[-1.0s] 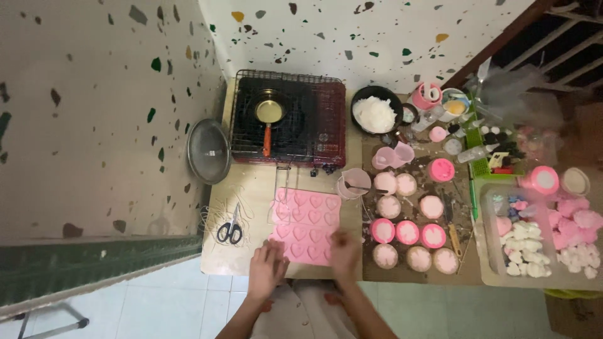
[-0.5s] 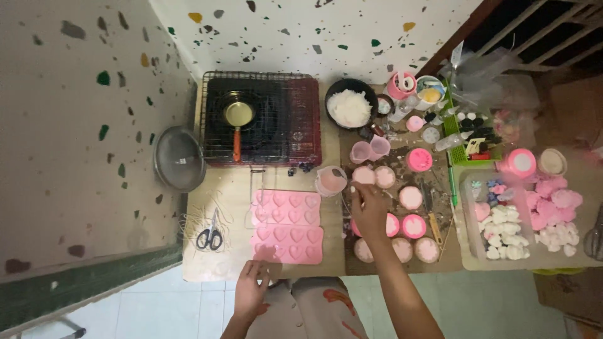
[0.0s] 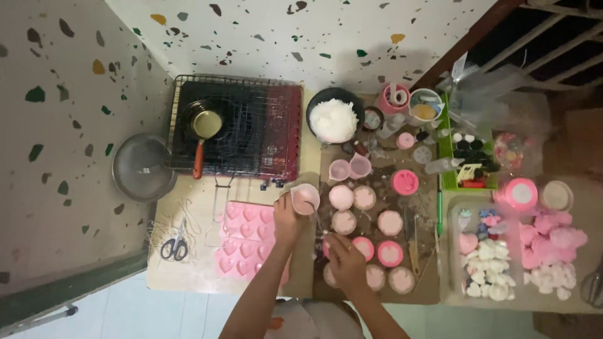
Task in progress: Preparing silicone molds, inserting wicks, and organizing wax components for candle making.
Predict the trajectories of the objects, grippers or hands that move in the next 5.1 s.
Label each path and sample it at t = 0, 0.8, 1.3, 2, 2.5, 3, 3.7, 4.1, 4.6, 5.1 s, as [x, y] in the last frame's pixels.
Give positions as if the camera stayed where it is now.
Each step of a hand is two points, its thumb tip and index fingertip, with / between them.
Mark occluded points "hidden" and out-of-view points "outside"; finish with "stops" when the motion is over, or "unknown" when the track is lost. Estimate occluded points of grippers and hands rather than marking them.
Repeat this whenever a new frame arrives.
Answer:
clear plastic bottle with white label: [439, 166] [439, 166] [439, 166] [433, 162] [469, 150] [456, 175] [408, 221] [361, 219] [290, 201] [287, 202]
small translucent bottle cap: [457, 162] [457, 162] hidden hidden [509, 148] [509, 169] [480, 227] [416, 214] [398, 199] [420, 222]
left hand: [309, 213]/[292, 191] [289, 206]/[281, 192] [338, 224]/[350, 218] [272, 230]/[278, 225] [310, 222]/[323, 220] [363, 240]/[355, 209] [372, 228]/[370, 205] [333, 229]/[329, 208] [271, 210]/[270, 200] [295, 206]/[281, 193]
right hand: [332, 248]/[328, 234] [328, 230]/[326, 217] [370, 273]/[354, 250] [442, 160]/[452, 162] [515, 147]/[511, 157] [514, 169]/[508, 174] [479, 221]/[479, 200] [432, 201]/[424, 201] [409, 202]/[411, 195] [431, 229]/[432, 222]

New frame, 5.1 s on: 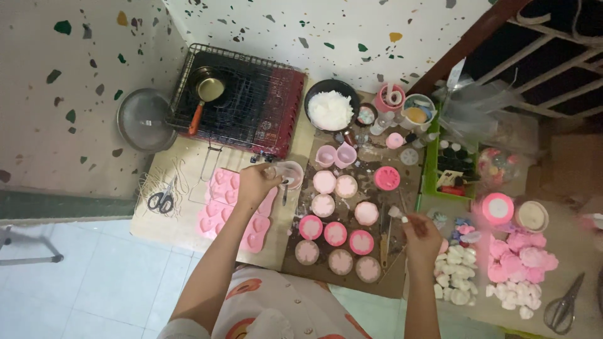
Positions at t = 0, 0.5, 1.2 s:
clear plastic bottle with white label: [274, 174] [281, 171] [291, 167]
small translucent bottle cap: [396, 213] [401, 223] [404, 228]
left hand: [281, 178]/[271, 165] [294, 174]/[288, 161] [300, 169]/[285, 149]
right hand: [406, 224]/[408, 217] [411, 233]/[415, 226] [416, 238]/[419, 232]

